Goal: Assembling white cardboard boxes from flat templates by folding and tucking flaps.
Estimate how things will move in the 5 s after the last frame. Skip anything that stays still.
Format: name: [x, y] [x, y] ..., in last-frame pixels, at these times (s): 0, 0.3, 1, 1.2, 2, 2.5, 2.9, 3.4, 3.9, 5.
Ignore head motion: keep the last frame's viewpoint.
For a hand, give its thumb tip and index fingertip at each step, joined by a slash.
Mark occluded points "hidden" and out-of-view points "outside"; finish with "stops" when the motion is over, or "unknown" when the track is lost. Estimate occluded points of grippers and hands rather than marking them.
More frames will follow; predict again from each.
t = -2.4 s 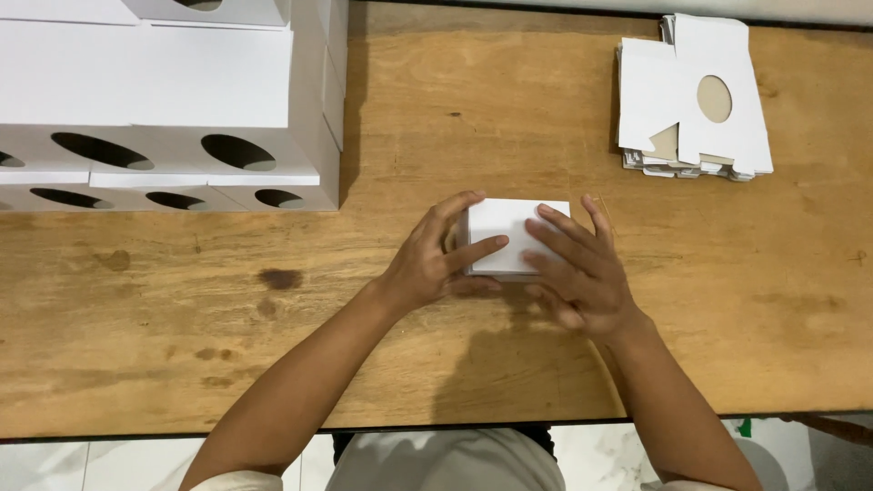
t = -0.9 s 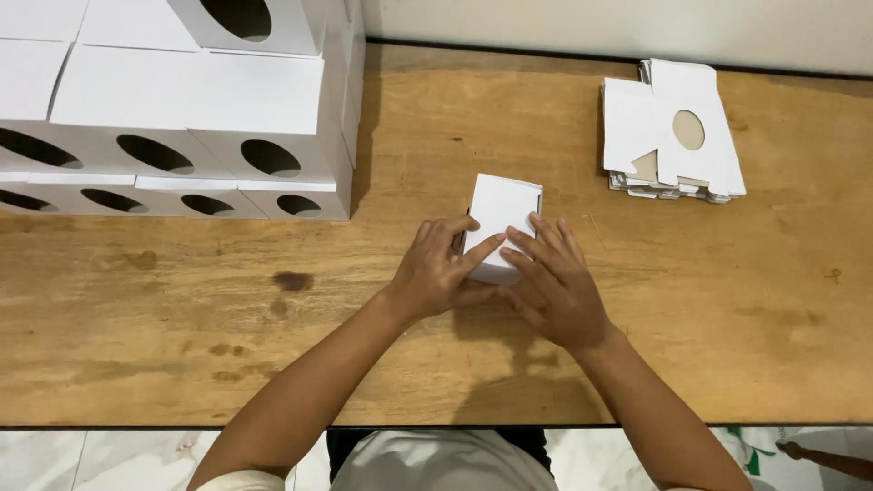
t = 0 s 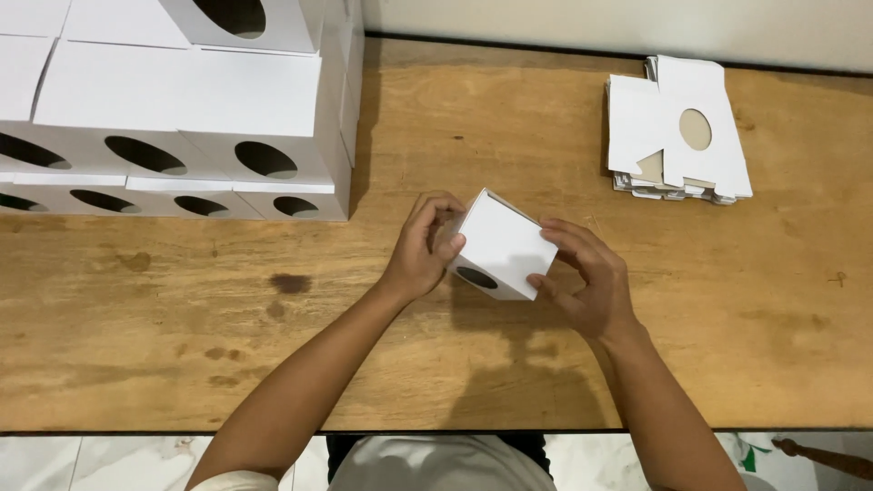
white cardboard box with oval window: [499, 245] [498, 235] [498, 221] [498, 221] [489, 221] [489, 219] [527, 212] [415, 226] [138, 15] [288, 28]
left hand: [467, 235]/[464, 208] [476, 241]/[455, 204] [506, 257]/[506, 239] [505, 259]/[506, 238] [502, 274]/[501, 239] [500, 274]/[502, 241] [526, 293]/[531, 252] [398, 277]/[349, 183] [142, 46]/outside [460, 211]/[442, 192]
right hand: [528, 275]/[540, 237] [507, 297]/[521, 236] [498, 282]/[533, 218] [498, 287]/[544, 213] [488, 296]/[538, 222] [491, 294]/[538, 225] [517, 270]/[589, 204] [458, 302]/[494, 188] [214, 62]/outside [487, 177]/[495, 131]

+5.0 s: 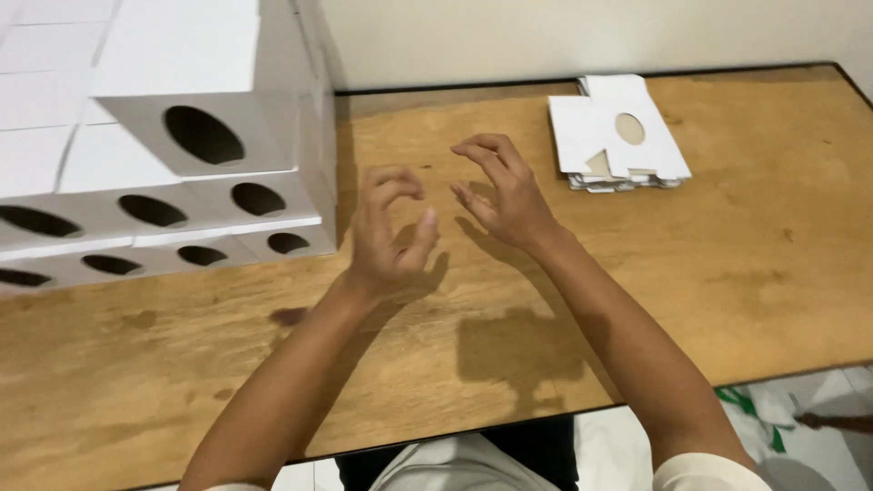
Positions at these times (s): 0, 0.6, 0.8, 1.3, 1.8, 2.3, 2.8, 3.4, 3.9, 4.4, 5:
white foldable cardboard box template: [614, 128] [614, 128] [613, 131] [572, 140] [614, 197] [560, 190] [513, 226] [487, 255] [486, 252] [475, 269] [496, 290]
left hand: [433, 208]/[415, 194] [584, 161]/[554, 146] [572, 161]/[551, 145] [511, 140]/[511, 129] [554, 173]/[554, 170] [573, 186]/[524, 126] [495, 213]/[486, 182] [532, 267]/[529, 220] [532, 265]/[529, 219] [525, 252]/[479, 228] [508, 263]/[487, 232]
right hand: [455, 186]/[453, 146] [602, 217]/[615, 195] [601, 213]/[616, 190] [642, 199]/[643, 201] [644, 205]/[626, 184] [604, 236]/[593, 184] [534, 231]/[564, 177] [537, 232]/[525, 226] [546, 279]/[539, 256] [560, 300]/[548, 246] [540, 305]/[541, 265]

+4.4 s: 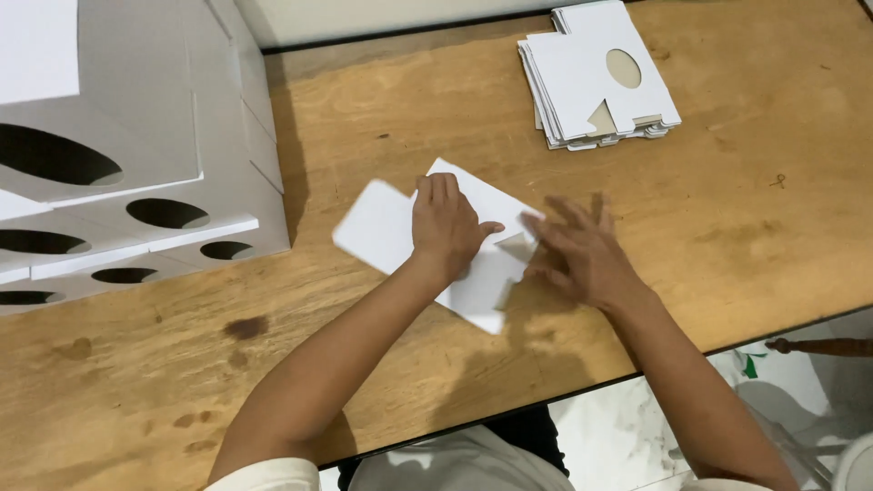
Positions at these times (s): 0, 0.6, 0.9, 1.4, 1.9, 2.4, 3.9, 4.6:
white foldable cardboard box template: [447, 245] [472, 268] [468, 255] [438, 199] [435, 195] [432, 198] [500, 128] [448, 113]
left hand: [500, 226]/[448, 201] [481, 240]/[456, 206] [470, 241]/[447, 211] [470, 206]/[458, 158] [468, 202]/[455, 152] [431, 176]/[424, 148] [423, 78]/[413, 70] [421, 91]/[385, 70]
right hand: [540, 274]/[524, 217] [519, 284]/[517, 240] [500, 223]/[502, 199] [464, 143]/[464, 140] [478, 163]/[486, 167] [504, 191]/[505, 192] [571, 122]/[606, 28] [481, 168]/[467, 141]

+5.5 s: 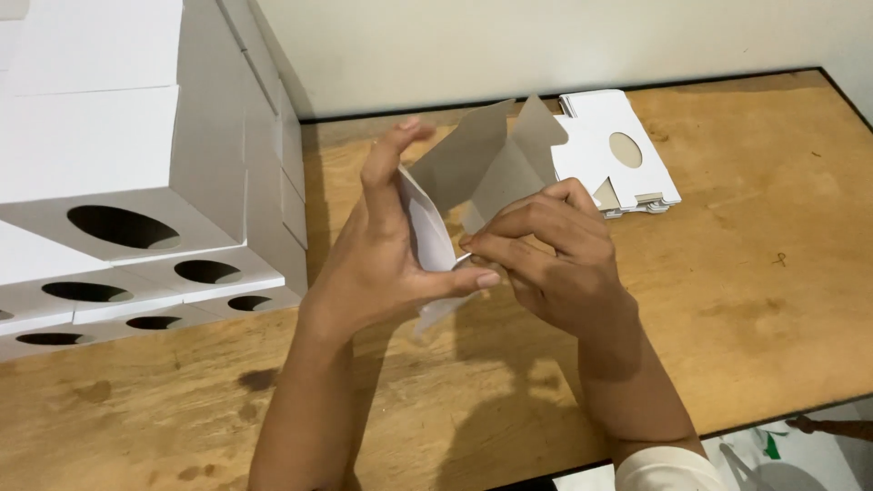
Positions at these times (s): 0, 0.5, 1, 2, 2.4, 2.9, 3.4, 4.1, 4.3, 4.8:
white foldable cardboard box template: [477, 211] [487, 250] [481, 213] [544, 207] [504, 242] [491, 223] [508, 218] [498, 219] [488, 216] [500, 225]
left hand: [495, 282]/[415, 127] [492, 243]/[431, 127] [463, 276]/[389, 143] [489, 248]/[529, 206] [489, 212]/[504, 202] [452, 184]/[496, 189] [452, 200]/[509, 195] [478, 200]/[485, 204] [451, 222]/[467, 197] [449, 195]/[490, 197]
right hand: [482, 247]/[472, 247] [522, 200]/[491, 211] [609, 244]/[600, 178] [552, 205]/[610, 136] [553, 229]/[565, 212] [535, 252]/[524, 226] [554, 269]/[544, 218] [531, 274]/[547, 187] [519, 267]/[534, 188] [533, 279]/[553, 198]

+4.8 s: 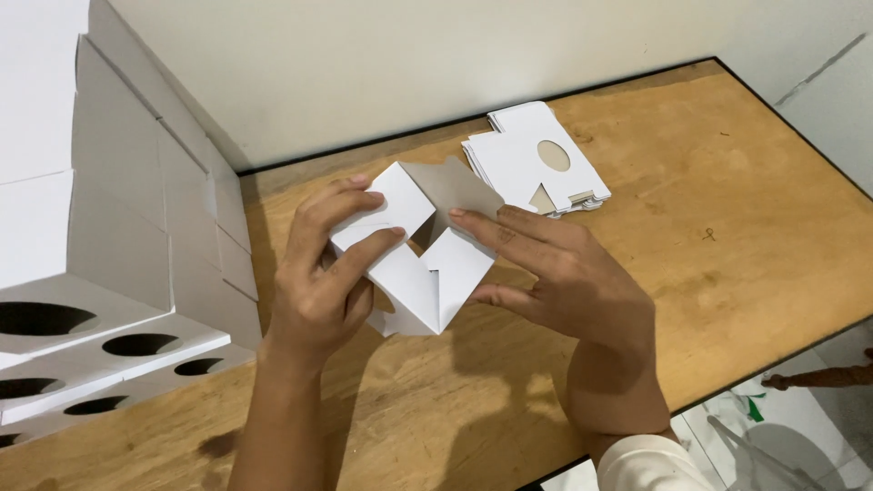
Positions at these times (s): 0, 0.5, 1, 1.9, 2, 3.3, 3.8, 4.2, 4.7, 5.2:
white foldable cardboard box template: [416, 251] [424, 277] [409, 267] [429, 173] [427, 165] [424, 146] [443, 183] [434, 274] [430, 277] [401, 288]
left hand: [359, 230]/[397, 227] [396, 249]/[401, 243] [417, 258]/[413, 266] [446, 277]/[397, 217] [458, 279]/[403, 231] [440, 267]/[399, 241] [452, 253]/[400, 190] [432, 325]/[434, 299] [416, 335]/[386, 297] [421, 352]/[366, 300]
right hand: [464, 296]/[460, 218] [491, 303]/[540, 185] [453, 280]/[445, 271] [472, 230]/[498, 184] [468, 231]/[494, 195] [482, 227]/[526, 156] [483, 215]/[474, 197] [446, 310]/[438, 302] [466, 306]/[461, 296] [447, 344]/[450, 301]

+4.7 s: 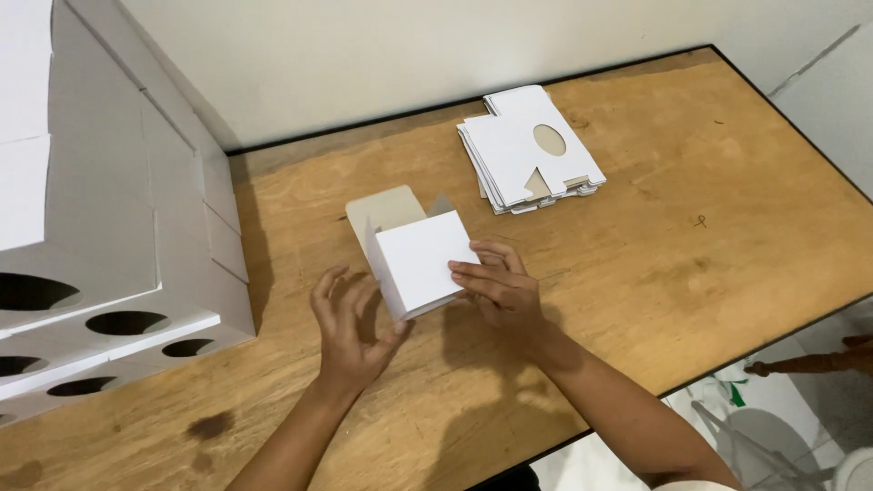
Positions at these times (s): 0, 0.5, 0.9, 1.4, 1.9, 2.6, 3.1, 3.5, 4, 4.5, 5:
white foldable cardboard box template: [420, 259] [392, 272] [395, 272] [397, 275] [406, 273] [421, 285] [418, 275] [420, 279] [426, 277] [421, 277] [418, 275]
left hand: [406, 317]/[376, 279] [411, 335]/[356, 283] [408, 327]/[376, 291] [408, 333]/[382, 298] [413, 336]/[386, 301] [423, 348]/[399, 318] [423, 337]/[390, 311] [424, 338]/[398, 314] [425, 336]/[404, 310] [420, 333]/[402, 310] [417, 329]/[400, 307]
right hand: [457, 289]/[451, 278] [437, 327]/[440, 284] [451, 309]/[438, 303] [426, 319]/[432, 289] [436, 318]/[431, 295] [427, 327]/[428, 320] [431, 323]/[429, 318] [430, 330]/[427, 311] [426, 326]/[429, 324] [429, 318]/[429, 321] [432, 317]/[444, 315]

